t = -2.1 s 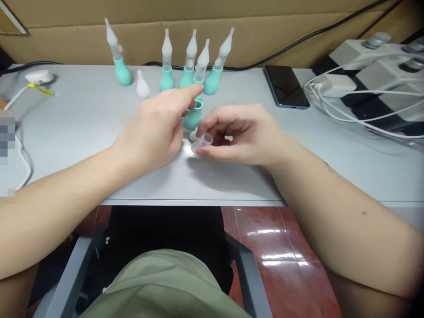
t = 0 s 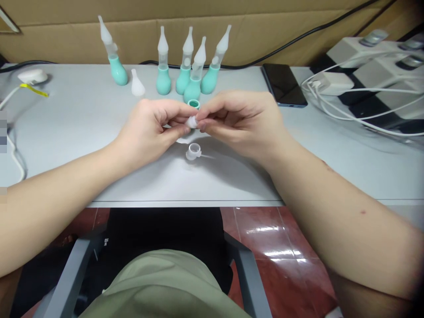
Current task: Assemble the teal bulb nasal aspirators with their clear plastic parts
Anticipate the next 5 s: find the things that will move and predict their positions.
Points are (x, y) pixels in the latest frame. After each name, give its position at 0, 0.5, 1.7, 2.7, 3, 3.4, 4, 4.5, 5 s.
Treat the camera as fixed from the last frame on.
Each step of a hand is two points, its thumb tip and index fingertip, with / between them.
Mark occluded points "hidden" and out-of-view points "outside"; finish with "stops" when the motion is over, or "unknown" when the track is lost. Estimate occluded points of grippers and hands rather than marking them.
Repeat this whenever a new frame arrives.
white silicone nozzle tip: (192, 122) (193, 127) (192, 121) (194, 120) (191, 120) (192, 121) (189, 125) (188, 131) (189, 134)
left hand: (191, 128)/(206, 124) (193, 134)/(203, 129) (198, 128)/(201, 120) (205, 128)/(196, 124) (202, 123)/(195, 127) (199, 125)/(202, 125) (186, 129)/(196, 130) (179, 133)/(187, 132) (184, 132)/(182, 138)
right hand: (190, 125)/(195, 125) (194, 130)/(201, 130) (198, 123)/(198, 126) (189, 125)/(202, 120) (188, 124)/(195, 114) (194, 121)/(198, 117) (204, 131)/(206, 116) (200, 137)/(200, 133) (194, 150)/(201, 129)

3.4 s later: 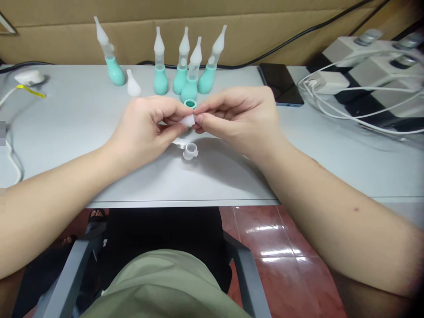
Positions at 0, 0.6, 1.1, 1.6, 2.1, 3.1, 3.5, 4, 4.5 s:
clear plastic chamber: (190, 153) (190, 153) (190, 153) (190, 153) (190, 153) (189, 123) stops
white silicone nozzle tip: (188, 121) (186, 125) (186, 130) (187, 134) (191, 133) hidden hidden hidden hidden
left hand: (195, 125)/(198, 125) (183, 129)/(193, 129) (177, 133)/(184, 132) (181, 132)/(180, 138) (181, 134)/(177, 139) (194, 133)/(182, 125) (197, 127)/(179, 121) (201, 128)/(190, 120) (191, 133)/(190, 126)
right hand: (191, 121)/(194, 116) (201, 131)/(202, 116) (198, 136)/(197, 132) (192, 150)/(198, 128) (200, 139)/(203, 134) (191, 127)/(211, 114) (190, 125)/(197, 129) (185, 129)/(199, 129) (188, 129)/(201, 124)

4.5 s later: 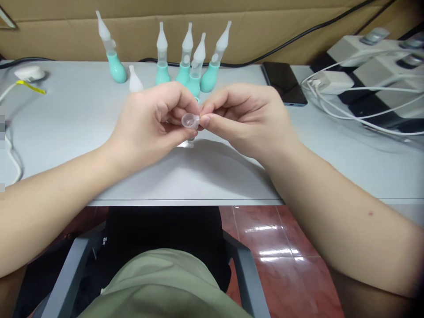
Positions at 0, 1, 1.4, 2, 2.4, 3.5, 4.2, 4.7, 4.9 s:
clear plastic chamber: (190, 122) (189, 125) (187, 117) (188, 122) (191, 121) (189, 118) (189, 117) (185, 158) (184, 160)
small white valve plug: hidden (197, 125) (195, 115) (196, 121) (198, 121) (198, 116) (208, 113) hidden hidden
left hand: (193, 131)/(194, 124) (189, 139)/(192, 125) (193, 135)/(187, 111) (208, 138)/(189, 123) (209, 138)/(192, 123) (202, 133)/(189, 115) (206, 137)/(194, 110) (180, 163)/(192, 159) (177, 163)/(191, 163)
right hand: (191, 127)/(204, 123) (194, 125)/(195, 126) (196, 122)/(198, 120) (188, 124)/(202, 130) (185, 121)/(204, 128) (197, 115)/(198, 125) (194, 114)/(212, 117) (205, 148)/(201, 155) (200, 150)/(197, 159)

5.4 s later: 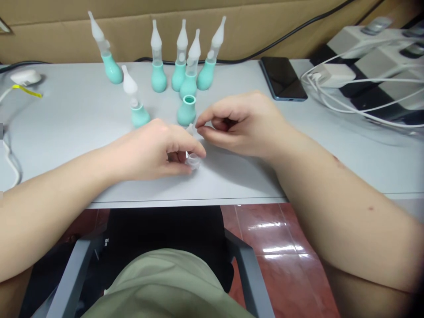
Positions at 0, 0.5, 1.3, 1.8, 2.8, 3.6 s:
teal rubber bulb: (140, 117) (140, 117) (135, 113) (133, 104) (127, 101) (110, 84)
clear plastic chamber: (134, 101) (134, 101) (140, 74) (154, 96) (149, 95) (138, 76)
white silicone nozzle tip: (129, 83) (134, 70) (144, 46) (169, 90) (167, 94) (168, 78)
left hand: (184, 165)/(201, 163) (129, 61)/outside (168, 89)/(156, 86) (160, 111)/(160, 106) (174, 107)/(170, 108) (147, 96)/(156, 89)
right hand: (203, 127)/(201, 136) (201, 123)/(200, 131) (157, 63)/(146, 38) (166, 85)/(168, 88) (160, 91)/(166, 100) (160, 69)/(163, 77)

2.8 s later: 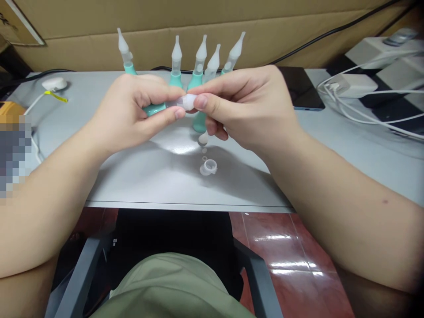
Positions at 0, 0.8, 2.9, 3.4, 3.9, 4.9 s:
teal rubber bulb: (154, 109) (140, 94) (164, 110) (163, 112) (164, 105) (159, 113)
clear plastic chamber: (175, 104) (165, 86) (189, 102) (189, 105) (196, 90) (196, 114)
white silicone nozzle tip: (189, 102) (193, 89) hidden hidden (168, 146) (168, 146)
left hand: (196, 115)/(190, 116) (170, 104)/(178, 98) (175, 126)/(181, 119) (175, 126)/(186, 121) (178, 128)/(189, 106) (167, 123)/(167, 102)
right hand: (183, 100)/(188, 108) (187, 81)/(190, 88) (165, 98)/(182, 107) (169, 97)/(179, 109) (190, 64)/(194, 86) (180, 128)/(196, 107)

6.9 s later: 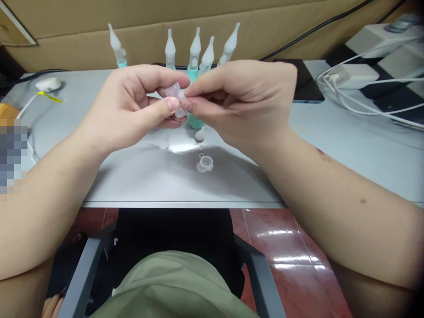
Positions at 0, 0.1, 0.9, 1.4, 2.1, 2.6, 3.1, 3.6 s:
clear plastic chamber: (176, 100) (176, 100) (176, 100) (175, 106) (176, 104) (175, 108) stops
small white valve plug: (182, 95) (181, 95) (182, 95) (180, 102) (181, 99) (181, 103) stops
left hand: (184, 107)/(192, 89) (185, 108)/(191, 89) (178, 102)/(194, 89) (187, 102)/(183, 105) (187, 103)/(189, 103) (182, 103)/(185, 111) (200, 108)/(181, 115) (188, 108)/(182, 117)
right hand: (185, 98)/(180, 104) (186, 97)/(180, 106) (184, 97)/(178, 104) (186, 106)/(182, 110) (182, 96)/(179, 108) (146, 117)/(158, 111) (184, 104)/(176, 98) (195, 96)/(190, 111)

